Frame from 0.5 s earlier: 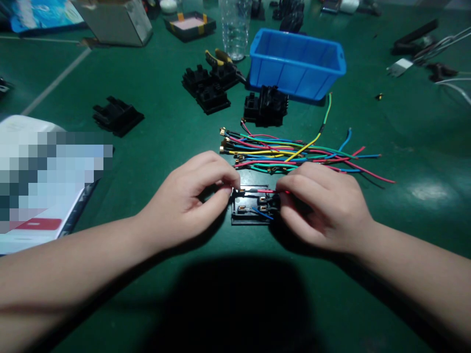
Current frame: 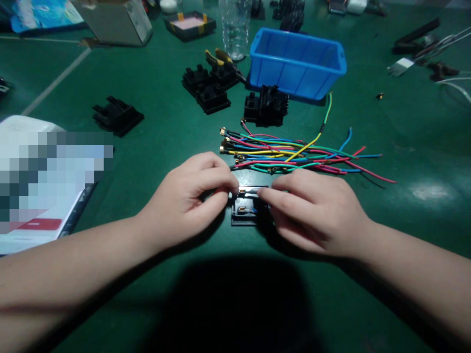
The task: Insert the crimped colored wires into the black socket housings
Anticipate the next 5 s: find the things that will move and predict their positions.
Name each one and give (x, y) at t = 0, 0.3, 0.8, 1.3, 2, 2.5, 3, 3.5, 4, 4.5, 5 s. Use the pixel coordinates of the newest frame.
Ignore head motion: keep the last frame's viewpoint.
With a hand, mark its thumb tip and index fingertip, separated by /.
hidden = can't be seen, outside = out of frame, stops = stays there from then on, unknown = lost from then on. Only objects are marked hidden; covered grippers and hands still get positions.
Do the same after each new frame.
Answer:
left hand: (226, 188)/(236, 195) (232, 189)/(236, 191) (238, 195)/(237, 197) (240, 195)/(237, 200) (236, 195)/(241, 191) (229, 198)/(242, 197) (230, 196)/(242, 196) (231, 196)/(244, 198) (232, 195)/(243, 189) (239, 192)/(241, 188) (242, 192)/(241, 190)

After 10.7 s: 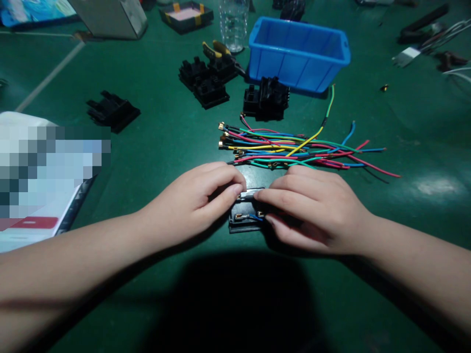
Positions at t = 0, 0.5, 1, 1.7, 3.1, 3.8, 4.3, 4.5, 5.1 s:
left hand: (246, 188)/(243, 196) (245, 187)/(244, 196) (245, 187)/(244, 196) (244, 188)/(243, 196) (245, 188)/(244, 197) (245, 187)/(244, 196) (245, 187)/(244, 196) (245, 187)/(244, 197) (257, 220)/(249, 191)

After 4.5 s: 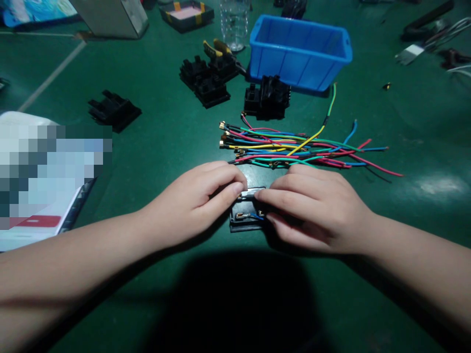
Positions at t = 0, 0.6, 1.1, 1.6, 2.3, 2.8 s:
red crimped wire: (252, 197) (254, 197) (264, 196) stops
left hand: (246, 186)/(245, 196) (258, 219)/(249, 190) stops
right hand: (270, 213)/(259, 207) (267, 217)/(257, 198) (280, 187)/(270, 176) (278, 182)/(269, 176) (278, 181)/(268, 172) (279, 181)/(272, 160)

